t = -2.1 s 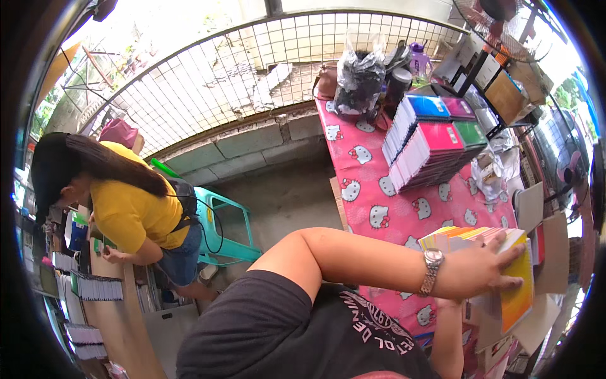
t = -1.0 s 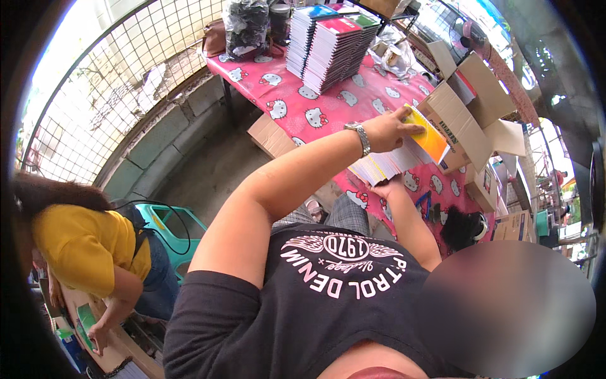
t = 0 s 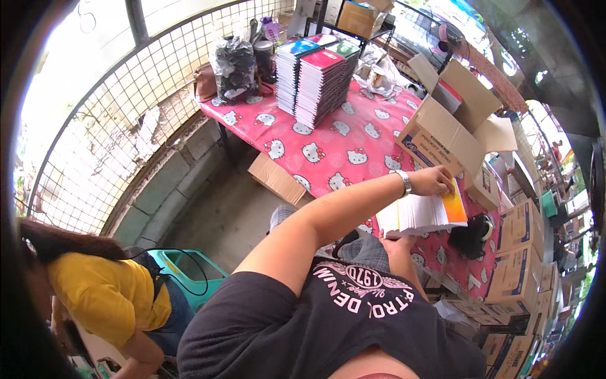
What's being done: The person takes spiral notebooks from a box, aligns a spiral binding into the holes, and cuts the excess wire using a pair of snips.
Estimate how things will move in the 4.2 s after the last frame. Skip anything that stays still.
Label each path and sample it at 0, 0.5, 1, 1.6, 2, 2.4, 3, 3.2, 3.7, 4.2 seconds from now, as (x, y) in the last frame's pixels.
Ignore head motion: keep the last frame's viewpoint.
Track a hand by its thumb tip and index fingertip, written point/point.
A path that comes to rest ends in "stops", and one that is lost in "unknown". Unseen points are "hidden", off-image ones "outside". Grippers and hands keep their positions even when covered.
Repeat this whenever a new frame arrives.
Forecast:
stack of unbound yellow-covered notebooks: (419, 212) (400, 208) (397, 197) (405, 191) (400, 186) (397, 189) (402, 189) (407, 191) (412, 198) (425, 200)
yellow-orange pocket notebook: (454, 202) (428, 191) (406, 182) (411, 175) (414, 175) (419, 177) (415, 176) (417, 177) (419, 182) (437, 181)
left hand: (446, 191)/(451, 194) (429, 180)/(433, 181) (413, 172)/(415, 180) (406, 153)/(410, 169) (408, 153)/(413, 173) (356, 178)/(359, 191) (368, 179)/(379, 189) (376, 177)/(386, 188) (397, 181)/(401, 190) (437, 190)/(448, 168)
right hand: (413, 226)/(403, 219) (385, 216)/(377, 209) (375, 220)/(368, 220) (430, 191)/(410, 176) (422, 190)/(405, 176) (432, 192)/(421, 186) (410, 198)/(397, 197) (413, 206)/(400, 203) (411, 223)/(401, 216) (469, 219)/(474, 219)

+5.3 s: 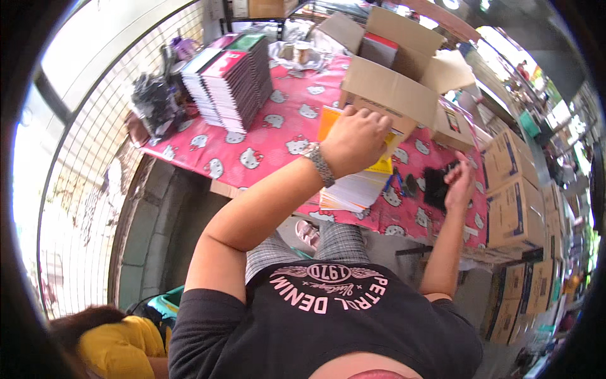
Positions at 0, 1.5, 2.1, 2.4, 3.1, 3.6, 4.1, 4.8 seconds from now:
yellow-orange pocket notebook: (355, 133) (356, 134) (371, 134) (349, 134) (376, 145) (366, 147) (375, 151) (375, 147)
dark green rubber pad: (411, 185) (411, 185) (411, 185) (405, 192) (391, 211) (404, 139) (423, 133) (395, 121)
black spiral binding coil: (458, 171) (405, 148) (418, 159) (401, 155) (420, 164) (391, 155) (393, 150) (384, 137)
left hand: (381, 141)/(380, 129) (386, 146)/(392, 133) (402, 153)/(403, 145) (383, 153)/(385, 141) (384, 151)/(374, 128) (377, 153)/(370, 131) (384, 155)/(376, 129) (363, 134)/(362, 117)
right hand: (460, 161)/(454, 153) (406, 150)/(400, 132) (421, 163)/(431, 155) (394, 179)/(406, 174) (381, 221)/(394, 203) (404, 153)/(387, 134) (426, 150)/(401, 125) (409, 129)/(384, 111)

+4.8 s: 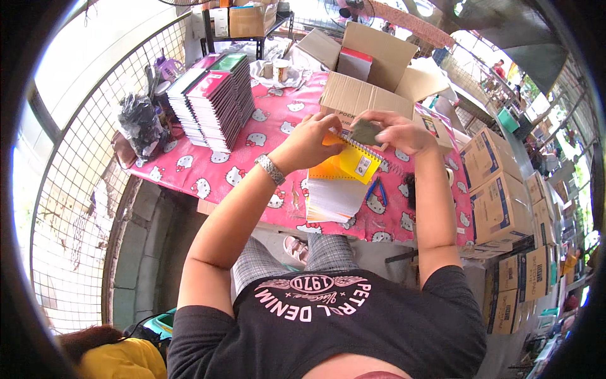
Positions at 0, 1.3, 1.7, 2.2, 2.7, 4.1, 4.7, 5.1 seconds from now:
yellow-orange pocket notebook: (352, 158) (337, 142) (339, 147) (329, 121) (321, 112) hidden hidden (274, 177)
yellow-orange pocket notebook: (329, 170) (329, 170) (329, 170) (329, 170) (329, 170) (349, 151) (351, 150) (334, 145)
blue-handled snips: (377, 189) (371, 185) (357, 161) (317, 169) (390, 163) (396, 218) stops
dark green rubber pad: (367, 133) (366, 216) stops
black spiral binding coil: (360, 148) (344, 129) (344, 131) (333, 120) (290, 101) hidden hidden hidden
left hand: (340, 147)/(338, 131) (312, 138)/(309, 134) (319, 143)/(316, 140) (299, 146)/(300, 137) (274, 128)/(268, 122) (358, 153)/(357, 143) (359, 152)/(356, 145) (371, 162)/(372, 150)
right hand: (383, 138)/(358, 124) (362, 185)/(374, 184) (356, 183)/(368, 151) (328, 198)/(332, 161) (369, 179)/(381, 151) (388, 157)/(385, 147) (384, 165)/(380, 152) (390, 163)/(391, 144)

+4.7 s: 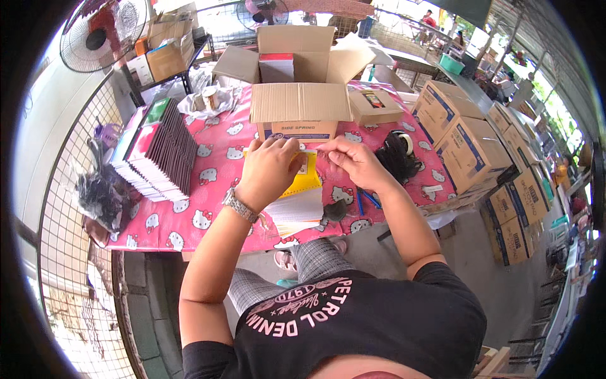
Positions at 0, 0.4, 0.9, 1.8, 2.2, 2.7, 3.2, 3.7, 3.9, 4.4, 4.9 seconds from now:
yellow-orange pocket notebook: (289, 159) (270, 161) (276, 158) (292, 168) (291, 169) (294, 168) (294, 176) (300, 156) (288, 168) (285, 165) (274, 151)
blue-handled snips: (365, 198) (365, 198) (365, 198) (365, 198) (365, 198) (365, 198) (365, 198) (365, 198) (365, 198) (373, 163) (274, 184)
dark green rubber pad: (336, 210) (336, 210) (334, 211) (321, 163) (334, 148) (312, 146) (301, 141) (324, 189) (331, 202) stops
black spiral binding coil: (324, 153) (318, 146) (334, 158) (312, 160) (308, 164) (301, 161) (296, 159) (300, 138) (289, 153) (284, 148) (271, 141)
left hand: (298, 158)/(292, 152) (313, 163)/(311, 150) (325, 159)/(322, 144) (320, 169)/(302, 148) (317, 170)/(299, 143) (306, 164)/(287, 145) (298, 159)/(283, 144) (281, 145)/(277, 142) (267, 155)/(263, 153) (268, 155)/(264, 154) (258, 163)/(254, 154)
right hand: (328, 160)/(320, 149) (333, 158)/(327, 138) (331, 215)/(340, 195) (357, 137)/(326, 139) (343, 147)/(319, 143) (330, 139)/(304, 140) (313, 132)/(290, 135) (335, 184)/(340, 168) (340, 196)/(350, 177) (367, 167)/(379, 147) (284, 206)/(282, 169)

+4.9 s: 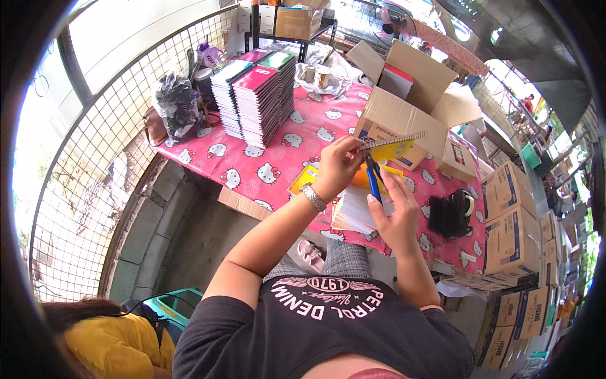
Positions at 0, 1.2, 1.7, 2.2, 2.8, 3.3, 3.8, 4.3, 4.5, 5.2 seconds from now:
yellow-orange pocket notebook: (390, 150) (308, 187) (308, 177) stops
yellow-orange pocket notebook: (377, 177) (377, 177) (387, 179) (394, 167) (396, 164) (390, 165) (406, 173) (400, 177) (395, 174) (395, 171)
blue-handled snips: (375, 175) (406, 231) stops
dark green rubber pad: (396, 219) (396, 219) (396, 219) (396, 219) (396, 219) (396, 219) (423, 168) (439, 162) (420, 148) hidden
black spiral binding coil: (392, 141) (297, 180) stops
black spiral binding coil: hidden hidden (454, 209) (424, 173) (420, 176) (420, 192) (433, 189) (423, 186) (413, 181) (410, 172)
left hand: (363, 152)/(363, 143) (296, 192)/(300, 181) (390, 191)/(396, 178) (393, 169)/(399, 163) (399, 171)/(400, 163) (402, 179)/(407, 167) (403, 181)/(401, 161) (398, 182)/(393, 161) (393, 177)/(387, 157) (399, 174)/(390, 155)
right hand: (371, 198)/(386, 168) (433, 218)/(437, 215) (451, 207)/(454, 199) (424, 178)/(424, 167) (422, 183)/(418, 172) (426, 170)/(421, 163) (420, 177)/(422, 165) (451, 167)/(424, 153) (425, 155)/(416, 144) (406, 172)/(416, 171)

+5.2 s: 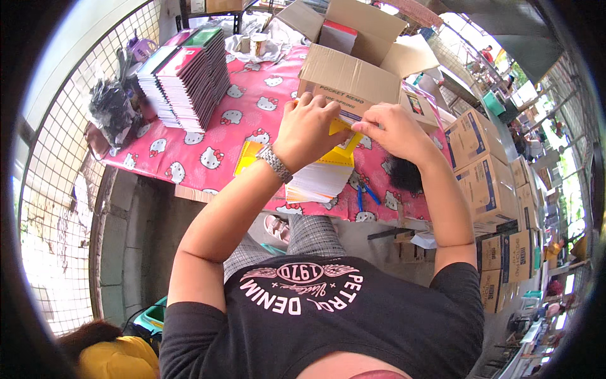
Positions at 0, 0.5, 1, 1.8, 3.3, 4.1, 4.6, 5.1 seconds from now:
yellow-orange pocket notebook: (336, 135) (335, 131) (336, 136) (342, 136) (339, 118) (328, 120) (327, 100) (255, 160)
blue-handled snips: (365, 193) (365, 193) (365, 193) (365, 193) (365, 193) (374, 143) (321, 152) (345, 196)
black spiral binding coil: (360, 130) (362, 131) (380, 148) (355, 129) (339, 102) (328, 102) (328, 93) (243, 154)
left hand: (347, 134)/(334, 114) (344, 135)/(334, 115) (340, 138)/(329, 117) (343, 137)/(327, 115) (312, 106)/(305, 102) (304, 114)/(298, 110) (293, 121)/(300, 105) (240, 167)/(232, 165)
right hand: (355, 131)/(367, 128) (356, 131)/(362, 118) (366, 127)/(358, 129) (399, 119)/(363, 111) (336, 169)/(339, 159) (367, 147)/(375, 125) (330, 156)/(314, 146) (340, 194)/(350, 185)

